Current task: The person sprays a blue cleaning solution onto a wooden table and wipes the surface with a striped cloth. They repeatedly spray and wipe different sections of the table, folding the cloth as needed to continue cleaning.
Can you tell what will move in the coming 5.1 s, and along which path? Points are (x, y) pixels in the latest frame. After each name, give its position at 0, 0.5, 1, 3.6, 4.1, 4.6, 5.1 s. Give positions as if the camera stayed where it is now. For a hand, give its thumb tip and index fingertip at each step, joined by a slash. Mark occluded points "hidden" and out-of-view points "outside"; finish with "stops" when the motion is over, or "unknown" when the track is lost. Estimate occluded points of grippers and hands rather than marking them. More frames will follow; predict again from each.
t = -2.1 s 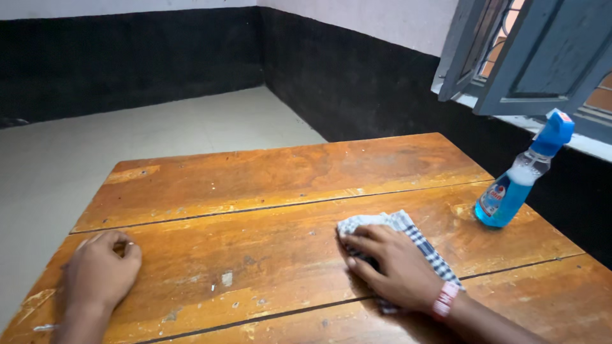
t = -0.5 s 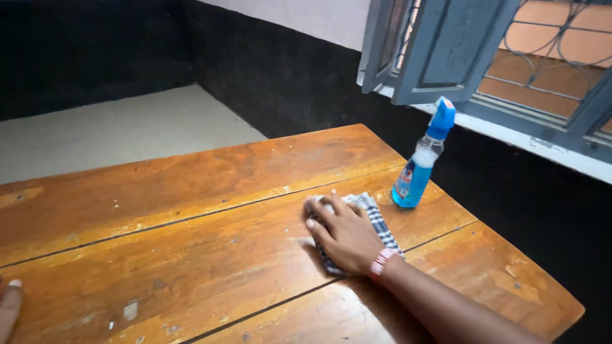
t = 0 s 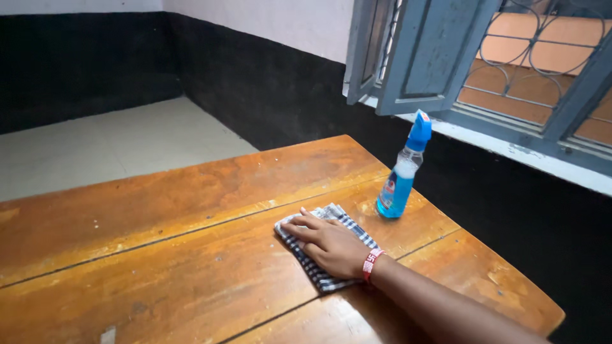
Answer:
striped cloth: (325, 241) (352, 195) (171, 324) (291, 260) (328, 248) (358, 238) (348, 246)
right hand: (303, 241)/(282, 221) (317, 187)/(313, 169) outside/(103, 337) (264, 308)/(238, 282) (306, 272)/(285, 244) (330, 249)/(315, 227) (320, 259)/(312, 233)

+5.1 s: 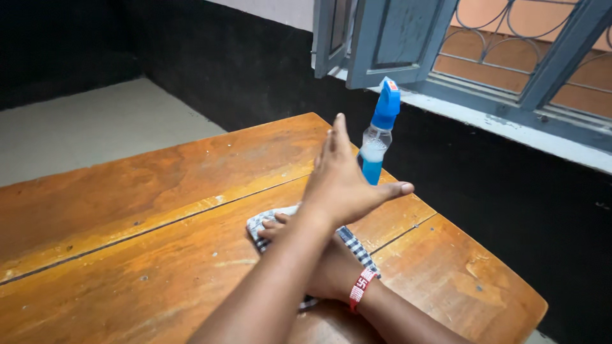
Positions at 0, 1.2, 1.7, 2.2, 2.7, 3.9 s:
striped cloth: (306, 247) (307, 240) (292, 232) (316, 164) (281, 167) (269, 169)
blue spray bottle: (374, 150) (121, 153) (57, 203) (62, 196) (67, 205) (77, 202)
left hand: (408, 190)/(335, 115) (154, 178)/(112, 135) (96, 220)/(63, 202) (108, 215)/(81, 220) (113, 215)/(56, 212) (125, 217)/(71, 217)
right hand: (271, 267)/(262, 234) (272, 255)/(260, 229) (264, 246)/(249, 222) (277, 164)/(281, 146) (259, 170)/(253, 154) (277, 145)/(279, 138)

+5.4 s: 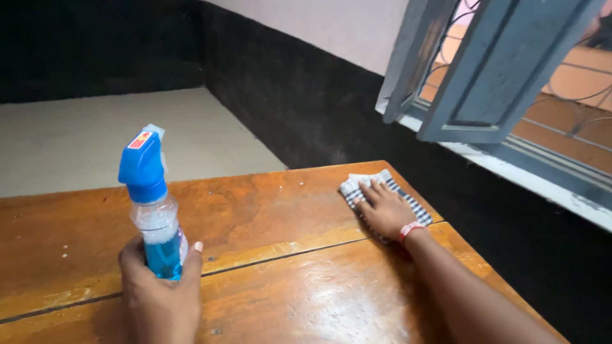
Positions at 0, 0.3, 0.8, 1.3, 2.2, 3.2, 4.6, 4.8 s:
striped cloth: (385, 199) (393, 223) (388, 298) (292, 309) (404, 329) (462, 310) outside outside
blue spray bottle: (158, 225) (161, 220) (163, 214) (168, 214) (163, 220) (293, 335) outside outside
left hand: (197, 245)/(148, 238) (199, 246)/(157, 236) (200, 244)/(161, 232) (205, 246)/(166, 236) (196, 242)/(175, 245) (378, 306)/(342, 257) outside/(344, 338) (322, 317)/(308, 282)
right hand: (357, 200)/(363, 181) (357, 230)/(362, 205) (388, 279)/(388, 261) (289, 337)/(288, 287) (402, 332)/(400, 287) (449, 308)/(449, 265) outside/(496, 323) outside/(476, 314)

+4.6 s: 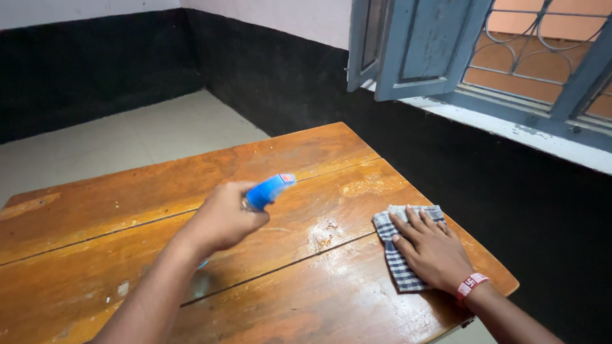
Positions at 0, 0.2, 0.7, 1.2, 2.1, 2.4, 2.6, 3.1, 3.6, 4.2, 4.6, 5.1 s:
striped cloth: (406, 244) (398, 241) (250, 265) (385, 200) (237, 207) (307, 173) (338, 173) (264, 245) (346, 196) (363, 210) (380, 245) (348, 212)
blue spray bottle: (228, 229) (218, 211) (178, 198) (148, 194) (135, 197) (141, 195) (141, 192) (136, 189) (135, 189) (132, 187) (135, 187) (136, 195)
left hand: (263, 216)/(264, 208) (247, 194)/(241, 182) (198, 176)/(188, 167) (171, 185)/(138, 177) (165, 198)/(138, 204) (170, 196)/(146, 199) (170, 197)/(140, 194) (166, 200)/(140, 204) (162, 198)/(142, 205) (165, 204)/(146, 205) stops
right hand: (394, 239)/(393, 213) (372, 234)/(379, 209) (242, 271)/(235, 241) (364, 198)/(372, 178) (209, 209)/(214, 183) (285, 172)/(296, 150) (318, 174)/(326, 154) (252, 264)/(240, 223) (313, 193)/(338, 172) (348, 212)/(352, 188) (361, 249)/(365, 215) (315, 207)/(337, 184)

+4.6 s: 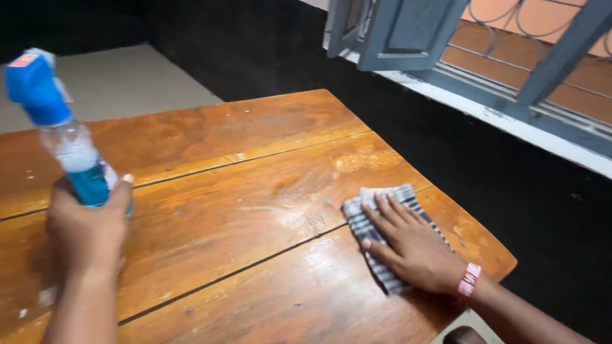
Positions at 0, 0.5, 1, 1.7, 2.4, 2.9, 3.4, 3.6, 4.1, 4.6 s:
striped cloth: (390, 234) (351, 196) (234, 266) (283, 191) (334, 165) (264, 198) (272, 192) (238, 207) (285, 185) (310, 165)
blue spray bottle: (76, 153) (77, 164) (84, 155) (86, 154) (89, 157) (91, 162) (93, 161) (93, 162) (94, 162) (88, 161)
left hand: (126, 183)/(99, 181) (121, 180)/(95, 183) (133, 184)/(103, 186) (133, 179)/(103, 181) (137, 182)/(104, 181) (138, 187)/(107, 185) (138, 184)/(107, 184) (138, 182)/(105, 181) (137, 183)/(105, 183) (132, 179)/(95, 179)
right hand: (370, 239)/(371, 201) (316, 189)/(337, 163) (203, 322)/(191, 258) (263, 195)/(263, 189) (305, 157)/(320, 142) (254, 204)/(248, 180) (253, 206)/(251, 181) (225, 233)/(212, 206) (269, 192)/(261, 167) (290, 163)/(299, 145)

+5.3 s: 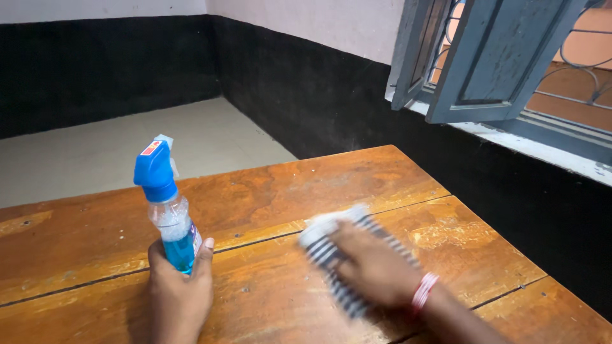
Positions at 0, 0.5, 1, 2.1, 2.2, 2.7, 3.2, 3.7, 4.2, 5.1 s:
striped cloth: (352, 256) (400, 281) (355, 232) (388, 235) (358, 246) (297, 281) (216, 240) (296, 184) (337, 212) (259, 214)
blue spray bottle: (172, 223) (172, 224) (165, 225) outside outside outside stops
left hand: (207, 242)/(175, 239) (206, 245)/(176, 242) (207, 245)/(172, 240) (48, 311)/outside (44, 319)/outside (188, 243)/(146, 221) (153, 243)/(158, 234) (151, 246)/(157, 235) (167, 242)/(167, 235) (278, 217)/(252, 197)
right hand: (341, 261)/(335, 231) (373, 281)/(384, 292) (330, 252)/(322, 223) (354, 241)/(352, 214) (335, 265)/(329, 234) (285, 303)/(273, 261) (190, 275)/(186, 239) (276, 187)/(282, 168) (311, 214)/(316, 191) (395, 198)/(393, 192)

